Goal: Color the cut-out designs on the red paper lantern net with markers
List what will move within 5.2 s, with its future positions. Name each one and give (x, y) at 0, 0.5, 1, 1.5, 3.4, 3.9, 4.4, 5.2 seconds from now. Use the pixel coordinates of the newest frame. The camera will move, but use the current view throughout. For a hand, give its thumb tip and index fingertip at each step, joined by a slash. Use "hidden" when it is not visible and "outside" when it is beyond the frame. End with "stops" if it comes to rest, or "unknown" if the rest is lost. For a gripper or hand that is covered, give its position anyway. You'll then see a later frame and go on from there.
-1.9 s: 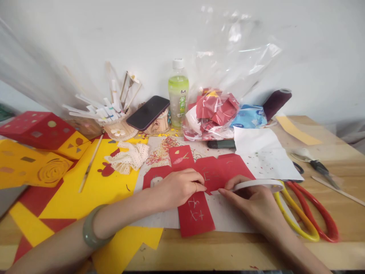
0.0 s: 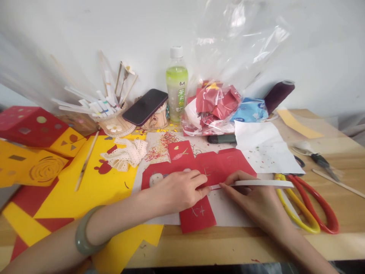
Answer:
white double-sided tape roll: (263, 183) (271, 172) (267, 175) (268, 179) (284, 175) (281, 175) (280, 177) (280, 178)
left hand: (205, 193)/(204, 189) (204, 191)/(203, 189) (206, 191)/(204, 188) (214, 189)/(211, 189) (221, 179)/(226, 184) unknown
right hand: (224, 182)/(227, 188) (240, 177)/(241, 182) (240, 180)/(240, 184) (240, 180)/(241, 184) (252, 178)/(254, 183) (251, 179)/(251, 184) stops

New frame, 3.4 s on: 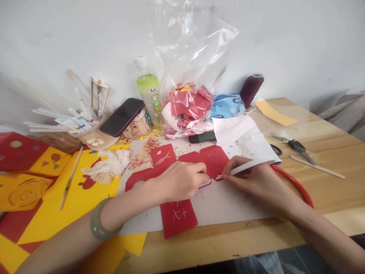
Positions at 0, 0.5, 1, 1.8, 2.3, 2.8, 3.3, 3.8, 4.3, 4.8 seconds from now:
white double-sided tape roll: (253, 165) (251, 166) (251, 168) (251, 169) (259, 163) (261, 158) (255, 158) (259, 159) (268, 171) outside
right hand: (226, 173)/(229, 177) (226, 174)/(227, 178) (226, 175)/(227, 180) (226, 174)/(227, 179) (232, 170)/(235, 173) (239, 168)/(240, 170) (240, 168)/(240, 171) (245, 170)/(244, 171) (247, 175)/(248, 184) (306, 166)/(315, 167)

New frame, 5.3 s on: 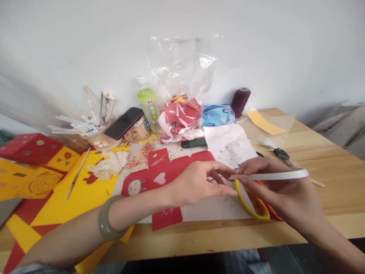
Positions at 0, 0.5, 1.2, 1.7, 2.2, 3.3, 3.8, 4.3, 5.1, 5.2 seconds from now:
white double-sided tape roll: (274, 176) (233, 213) (197, 210) (166, 186) (180, 200) (201, 217) (200, 219) (195, 221) (190, 202) (190, 202)
scissors with red and yellow handles: (251, 196) (251, 196) (276, 203) (290, 206) (302, 244) (268, 216) (266, 177) (266, 180) stops
left hand: (240, 195)/(239, 176) (228, 193)/(232, 192) (197, 200)/(198, 188) (166, 177)/(167, 171) (186, 193)/(191, 175) (210, 218)/(209, 196) (203, 207)/(197, 204) (194, 217)/(191, 217) (186, 201)/(184, 203) (187, 201)/(184, 203)
right hand: (239, 176)/(243, 177) (233, 219)/(218, 208) unknown

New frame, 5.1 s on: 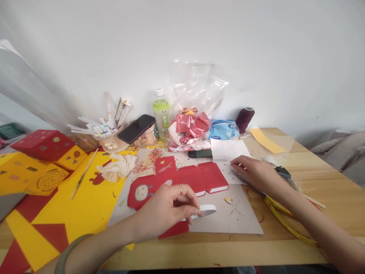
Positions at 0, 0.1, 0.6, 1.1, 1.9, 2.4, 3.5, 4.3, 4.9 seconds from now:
white double-sided tape roll: (202, 211) (203, 211) (194, 177) (237, 172) (257, 165) (204, 170) (205, 173) (207, 174) (211, 170)
red paper lantern net: (171, 185) (171, 185) (171, 185) (171, 185) (171, 187) (170, 203) stops
left hand: (200, 210)/(197, 211) (200, 209)/(197, 211) (195, 185)/(193, 187) (211, 161)/(208, 162) (187, 182)/(192, 176) (181, 207)/(189, 195) (171, 183)/(173, 188) (170, 186)/(175, 181) (169, 192)/(175, 182)
right hand: (235, 165)/(234, 167) (233, 165)/(231, 167) (249, 162)/(244, 160) (212, 196)/(228, 161) (226, 164)/(226, 171) (187, 175)/(193, 184) (188, 177)/(189, 183) (190, 178)/(189, 184) (193, 172)/(192, 173)

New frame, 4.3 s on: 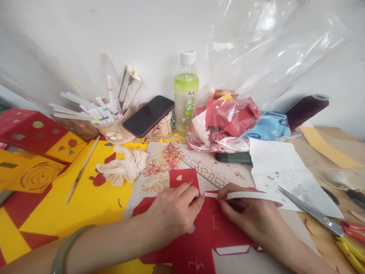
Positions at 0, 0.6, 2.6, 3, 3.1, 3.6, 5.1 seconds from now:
white double-sided tape roll: (254, 199) (270, 199) hidden (281, 210) (281, 210) (282, 210) (290, 214)
left hand: (194, 204)/(201, 198) (192, 211)/(200, 197) (196, 208)/(208, 195) (196, 209)/(209, 196) (196, 209)/(209, 196) (194, 206)/(203, 197) (195, 224)/(227, 196)
right hand: (224, 198)/(222, 205) (233, 193)/(230, 192) unknown

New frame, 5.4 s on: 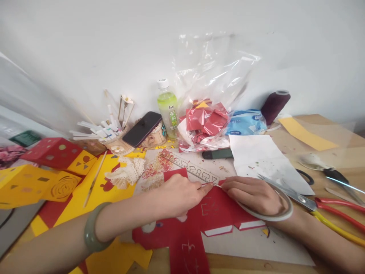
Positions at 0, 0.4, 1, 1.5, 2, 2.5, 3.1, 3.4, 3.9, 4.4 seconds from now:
white double-sided tape roll: (267, 205) (324, 192) (269, 205) (267, 211) (272, 206) (291, 206) (284, 209) (284, 210) (289, 206) (303, 210)
red paper lantern net: (184, 215) (185, 216) (175, 228) stops
left hand: (185, 215)/(210, 185) (183, 216)/(212, 183) (200, 203)/(210, 198) (198, 202)/(210, 194) (197, 204)/(213, 196) (196, 205)/(215, 196) (198, 204)/(216, 195) (211, 198)/(217, 197) (229, 196)/(226, 196) (229, 196)/(224, 199)
right hand: (230, 194)/(226, 202) (262, 173)/(265, 178) (228, 191)/(231, 199) (228, 193)/(230, 200) (229, 190)/(233, 198) (243, 187)/(249, 194) (248, 190)/(249, 196) (248, 190)/(249, 198) (251, 192)/(249, 198) (261, 199)/(252, 208)

